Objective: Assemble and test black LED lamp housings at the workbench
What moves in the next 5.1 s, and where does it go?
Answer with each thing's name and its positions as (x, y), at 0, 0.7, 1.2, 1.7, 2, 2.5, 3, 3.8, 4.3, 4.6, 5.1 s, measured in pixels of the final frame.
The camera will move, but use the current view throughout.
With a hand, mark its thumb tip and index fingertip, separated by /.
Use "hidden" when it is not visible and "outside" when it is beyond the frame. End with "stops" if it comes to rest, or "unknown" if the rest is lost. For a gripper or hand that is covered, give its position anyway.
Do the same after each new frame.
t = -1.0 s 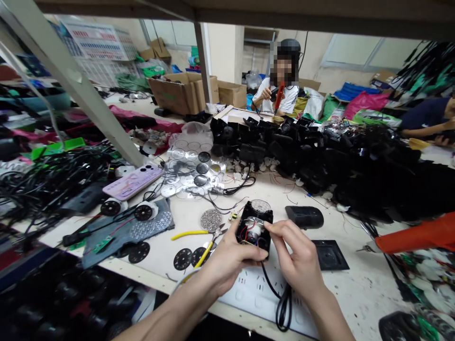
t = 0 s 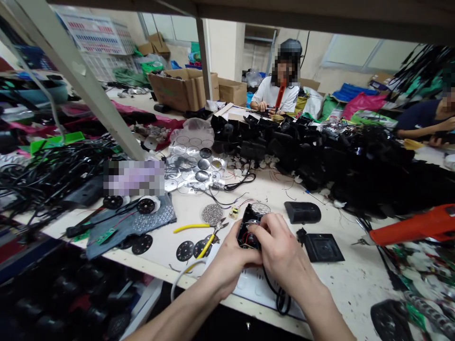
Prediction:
black lamp housing with wiring and power cord: (250, 229) (248, 227) (252, 219) (243, 209) (242, 190) (240, 185) (244, 183) (246, 211) (251, 206) (251, 203) (250, 201)
left hand: (264, 261)/(257, 224) (258, 247)/(250, 223) (262, 249)/(254, 213) (248, 228)/(244, 207) (243, 208)/(242, 190) (237, 199)/(243, 188) (241, 200)/(246, 186) (259, 231)/(246, 211) (261, 225)/(253, 209) (260, 222)/(252, 208) (256, 203)/(253, 198)
right hand: (258, 233)/(248, 232) (271, 225)/(258, 218) (259, 217)/(257, 222) (290, 223)/(286, 222) (282, 251)/(276, 244) (272, 241)/(263, 229) (279, 247)/(267, 241) (309, 211)/(311, 209) (296, 206)/(308, 205) (292, 211)/(308, 205) (293, 210)/(308, 205)

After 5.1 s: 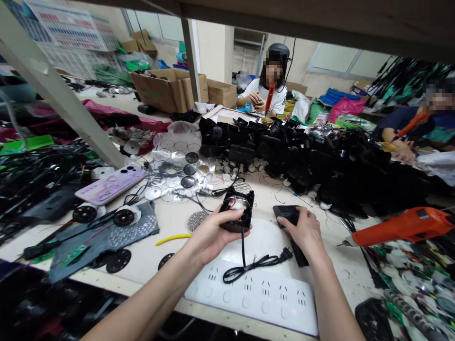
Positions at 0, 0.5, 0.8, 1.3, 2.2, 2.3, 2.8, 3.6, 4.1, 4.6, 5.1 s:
black lamp housing with wiring and power cord: (237, 209) (239, 210) (239, 215) (234, 209) (239, 207) (240, 207) (242, 211) (241, 212) (242, 216) stops
curved black housing cover: (286, 215) (298, 201) (255, 196) (285, 221) stops
left hand: (243, 212)/(240, 206) (229, 200)/(245, 203) (232, 201)/(247, 205) (223, 199)/(238, 201) (229, 206)/(229, 193) (232, 207)/(228, 193) (233, 208)/(236, 200) (230, 207)/(247, 212) (231, 209)/(247, 216) (233, 211)/(251, 218) (233, 211)/(250, 219)
right hand: (282, 215)/(297, 209) (291, 207)/(308, 193) (261, 210)/(264, 181) (284, 227)/(291, 210) (260, 230)/(251, 223) (258, 229)/(251, 226) (262, 238)/(249, 242) (263, 240)/(253, 239) (270, 240)/(252, 243) (269, 240)/(256, 247) (266, 242)/(251, 244)

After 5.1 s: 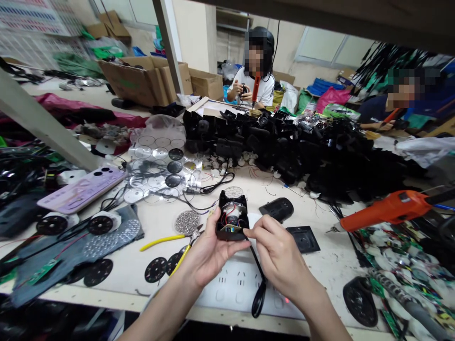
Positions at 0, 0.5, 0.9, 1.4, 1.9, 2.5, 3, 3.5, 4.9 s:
black lamp housing with wiring and power cord: (232, 215) (229, 213) (230, 214) (232, 223) (234, 247) (232, 236) (226, 231) (231, 234) (239, 240)
curved black housing cover: (277, 209) (273, 211) (279, 194) (276, 198) (271, 211) (267, 201) (241, 211) (239, 214) (244, 223)
left hand: (221, 209)/(239, 215) (217, 206)/(236, 212) (218, 205)/(237, 213) (219, 214)/(239, 223) (223, 233)/(251, 249) (219, 224)/(245, 237) (220, 212)/(244, 222) (224, 210)/(247, 217) (225, 213)/(254, 222)
right hand: (255, 238)/(241, 241) (269, 218)/(282, 198) (275, 203)/(286, 182) (275, 211)/(280, 186) (273, 221)/(275, 199) (270, 215)/(275, 187) (249, 237)/(247, 195) (248, 238)/(243, 195) (256, 248)/(247, 204)

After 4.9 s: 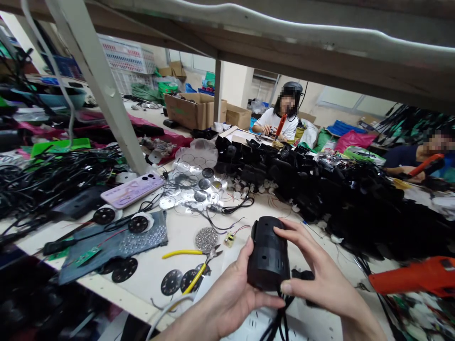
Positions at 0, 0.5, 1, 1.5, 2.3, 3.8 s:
black lamp housing with wiring and power cord: (262, 270) (263, 269) (257, 260) (252, 267) (246, 239) (274, 294)
curved black housing cover: (269, 252) (269, 252) (263, 246) (257, 254) (247, 230) (278, 284)
left hand: (251, 237)/(276, 254) (252, 237)/(277, 249) (253, 232)/(267, 242) (265, 254)/(263, 248) (245, 231)/(247, 235) (258, 265)/(294, 292)
right hand: (279, 283)/(274, 234) (280, 283)/(274, 233) (271, 280)/(267, 231) (260, 297)/(254, 236) (265, 259)/(255, 265) (305, 236)/(276, 251)

